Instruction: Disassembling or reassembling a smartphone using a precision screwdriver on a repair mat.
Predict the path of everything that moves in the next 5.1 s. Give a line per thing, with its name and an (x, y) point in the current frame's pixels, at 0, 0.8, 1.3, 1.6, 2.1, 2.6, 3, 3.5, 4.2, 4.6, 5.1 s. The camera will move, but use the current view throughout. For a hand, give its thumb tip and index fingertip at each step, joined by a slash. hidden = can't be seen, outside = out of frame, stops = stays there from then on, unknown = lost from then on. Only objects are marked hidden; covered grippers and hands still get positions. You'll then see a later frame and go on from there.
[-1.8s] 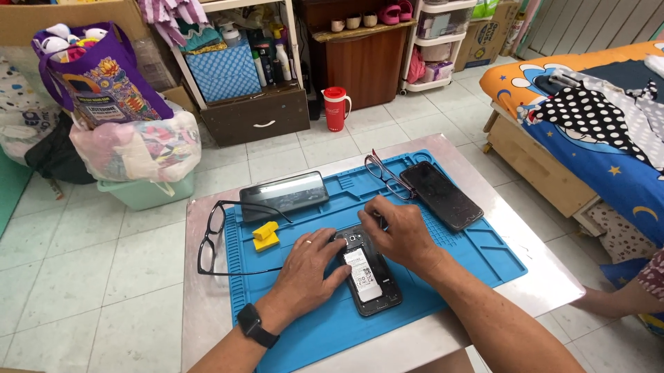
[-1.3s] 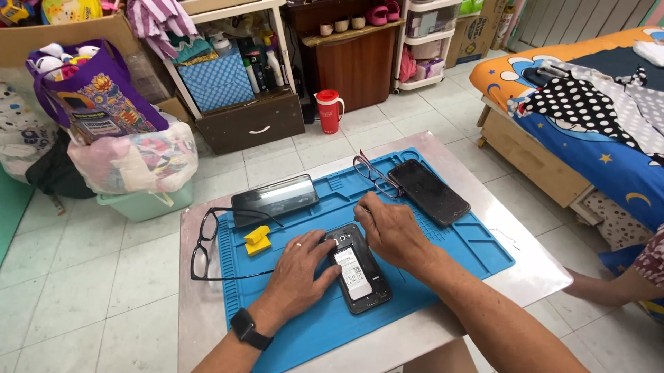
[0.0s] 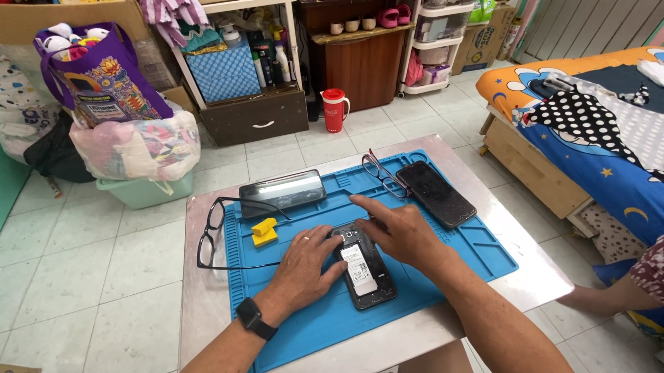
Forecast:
right hand: (360, 224)/(353, 197) (365, 220)/(360, 206) (369, 223)/(359, 208) (366, 225)/(354, 199) (362, 220)/(361, 191) (373, 226)/(356, 206) (362, 221)/(360, 212) (363, 221)/(361, 208) (374, 228)/(357, 213) (376, 229)/(358, 217) (374, 224)/(351, 215)

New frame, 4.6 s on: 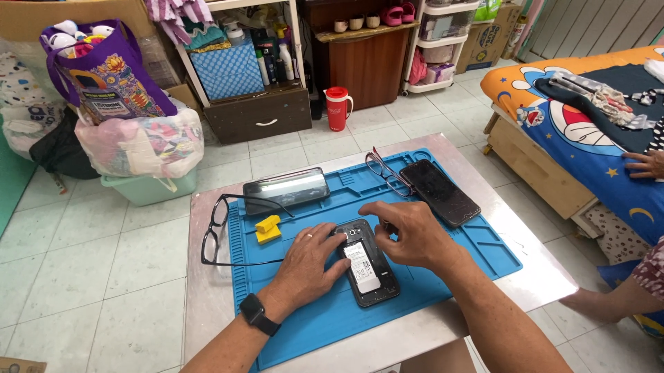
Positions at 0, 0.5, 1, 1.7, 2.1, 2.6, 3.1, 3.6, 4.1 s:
right hand: (380, 227)/(362, 214) (378, 222)/(355, 212) (380, 214)/(366, 206) (380, 224)/(364, 206) (382, 217)/(368, 204) (376, 215)/(369, 202) (372, 216)/(361, 204) (372, 222)/(358, 208) (373, 221)/(364, 214)

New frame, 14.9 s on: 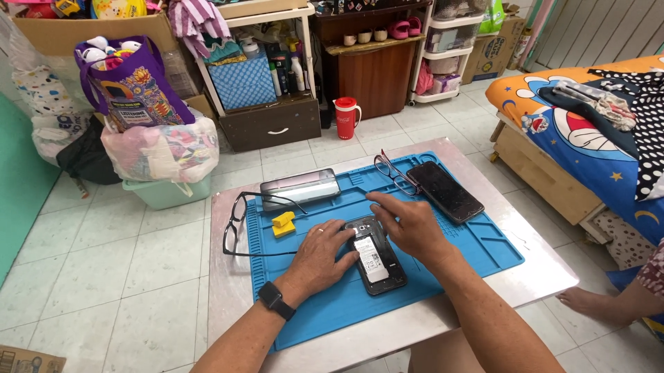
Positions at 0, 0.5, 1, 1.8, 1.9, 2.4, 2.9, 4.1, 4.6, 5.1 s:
precision screwdriver: (394, 218) (391, 221) (387, 221) (380, 224) (382, 218) (392, 211) (393, 212) (389, 211) (382, 210) (379, 211)
right hand: (376, 207)/(366, 196) (374, 210)/(363, 197) (373, 215)/(359, 200) (373, 219)/(355, 199) (375, 215)/(362, 195) (382, 210)/(376, 188) stops

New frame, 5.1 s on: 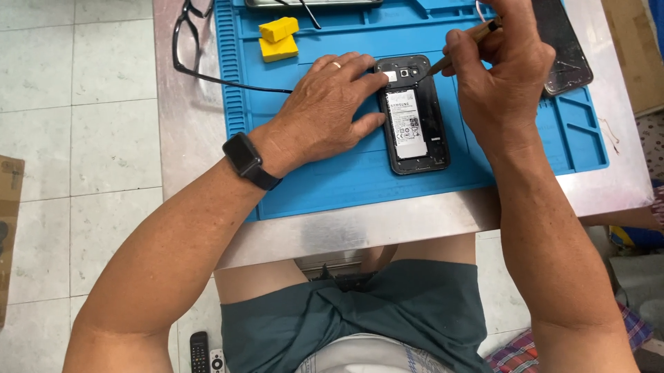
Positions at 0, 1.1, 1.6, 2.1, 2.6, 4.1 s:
precision screwdriver: (456, 51) (426, 55) (436, 46) (447, 38) (441, 37) (434, 44)
left hand: (382, 119)/(386, 78) (382, 138)/(388, 100) (386, 124)/(390, 86) (377, 120)/(383, 80) stops
right hand: (455, 26)/outside (423, 49)/(407, 40) (444, 2)/outside (428, 29)/outside (429, 39)/outside (421, 40)/outside

